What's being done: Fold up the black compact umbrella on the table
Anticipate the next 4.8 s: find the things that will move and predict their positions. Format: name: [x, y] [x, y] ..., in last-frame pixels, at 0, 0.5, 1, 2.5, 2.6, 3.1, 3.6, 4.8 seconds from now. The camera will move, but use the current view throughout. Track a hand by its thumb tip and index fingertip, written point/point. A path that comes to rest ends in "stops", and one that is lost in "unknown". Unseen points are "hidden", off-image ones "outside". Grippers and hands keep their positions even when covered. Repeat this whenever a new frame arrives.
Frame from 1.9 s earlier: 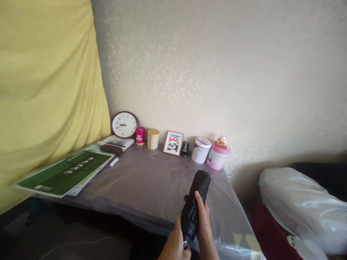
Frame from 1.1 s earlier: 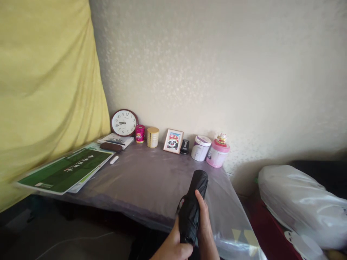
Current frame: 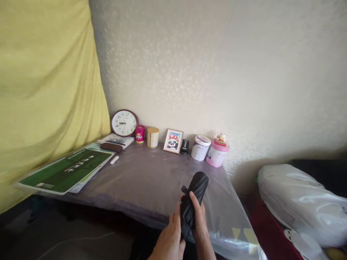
black compact umbrella: [192, 203] [189, 199] [185, 198] [184, 200] [183, 200] [185, 199] [178, 196] [190, 196]
left hand: [182, 243]/[181, 205] [184, 223]/[180, 194] [177, 219]/[183, 195] [168, 227]/[174, 199] [168, 227]/[175, 199] [164, 229]/[176, 202] [162, 209]/[162, 191] [177, 210]/[174, 203]
right hand: [192, 194]/[188, 194] [192, 193]/[195, 189] [191, 197]/[190, 195] [186, 193]/[183, 187] [185, 194]/[182, 187] [205, 201]/[202, 197] [216, 205]/[213, 204] [219, 208]/[214, 206]

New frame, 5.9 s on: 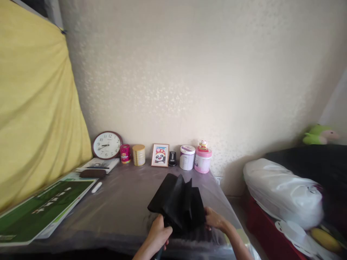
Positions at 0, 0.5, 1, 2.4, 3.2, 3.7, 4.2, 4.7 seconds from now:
black compact umbrella: [177, 204] [183, 210] [183, 210] [182, 209] [181, 213] stops
left hand: [170, 228]/[171, 217] [170, 236]/[169, 210] [170, 239]/[169, 209] [170, 248]/[172, 219] [166, 249]/[174, 222] [177, 245]/[178, 215] [170, 241]/[179, 215] [170, 246]/[179, 215]
right hand: [202, 221]/[200, 222] [219, 210]/[216, 209] [193, 193]/[187, 187] [193, 211]/[186, 205] [172, 192]/[169, 194] [170, 194]/[168, 197] [172, 198]/[171, 201] [189, 183]/[187, 183]

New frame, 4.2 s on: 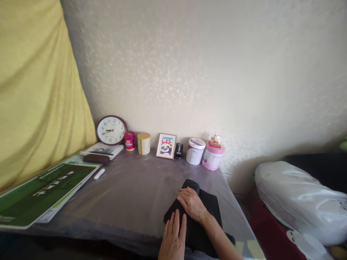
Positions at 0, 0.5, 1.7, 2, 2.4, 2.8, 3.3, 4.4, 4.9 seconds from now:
left hand: [174, 243]/[185, 216] [174, 248]/[185, 216] outside/[182, 223] [177, 257]/[181, 220] [178, 256]/[179, 222] [180, 242]/[180, 219] [178, 242]/[183, 217] [173, 245]/[181, 218] [172, 249]/[180, 215]
right hand: [179, 197]/[177, 200] [198, 182]/[196, 181] [186, 196]/[187, 197] [183, 197]/[185, 198] [182, 196]/[182, 192] [179, 197]/[175, 200] [181, 202]/[176, 201] [219, 202]/[216, 202] [208, 205]/[206, 205]

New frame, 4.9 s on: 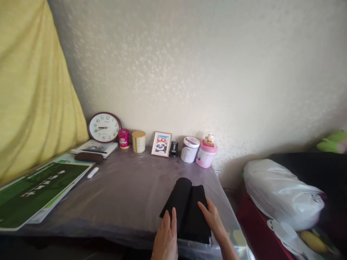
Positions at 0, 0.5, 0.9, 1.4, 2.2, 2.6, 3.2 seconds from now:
left hand: [165, 241]/[173, 210] [168, 240]/[173, 210] [170, 238]/[173, 215] [176, 232]/[176, 215] [173, 234]/[179, 211] [175, 233]/[177, 209] [172, 237]/[177, 209]
right hand: [199, 200]/[198, 200] [180, 188]/[179, 187] [176, 191]/[177, 186] [172, 192]/[170, 197] [175, 192]/[171, 193] [181, 180]/[179, 177] [198, 187]/[198, 184]

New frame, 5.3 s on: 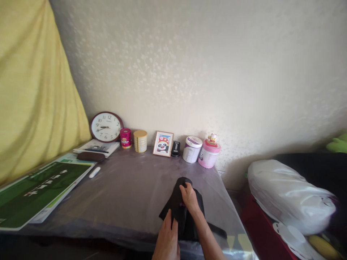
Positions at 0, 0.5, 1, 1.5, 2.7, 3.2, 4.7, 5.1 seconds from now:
left hand: [170, 248]/[175, 215] [169, 241]/[171, 216] [174, 241]/[179, 210] [169, 248]/[176, 209] [169, 239]/[171, 204] [169, 241]/[172, 205] [168, 244]/[172, 212] [169, 236]/[171, 217]
right hand: [182, 185]/[182, 182] [177, 189]/[174, 188] [175, 197]/[171, 197] [184, 182]/[180, 179] [204, 198]/[202, 198] [202, 195]/[201, 202] [181, 181]/[180, 182] [178, 183]/[176, 187]

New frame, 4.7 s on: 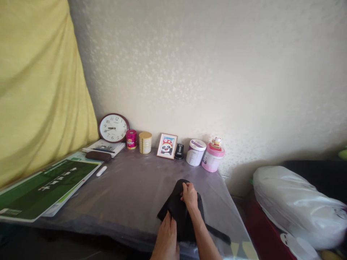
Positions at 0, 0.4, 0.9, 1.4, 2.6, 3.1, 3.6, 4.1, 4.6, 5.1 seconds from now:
black compact umbrella: [181, 210] [180, 210] [180, 207] [181, 208] [199, 206] [189, 207] [189, 210] [192, 213] stops
left hand: [171, 247]/[175, 215] [171, 239]/[173, 219] [171, 240]/[177, 212] [167, 242]/[175, 209] [176, 230]/[176, 199] [178, 234]/[178, 209] [174, 239]/[174, 208] [176, 244]/[174, 210] stops
right hand: [185, 184]/[183, 185] [182, 186]/[179, 190] [178, 202]/[173, 200] [187, 184]/[183, 180] unknown

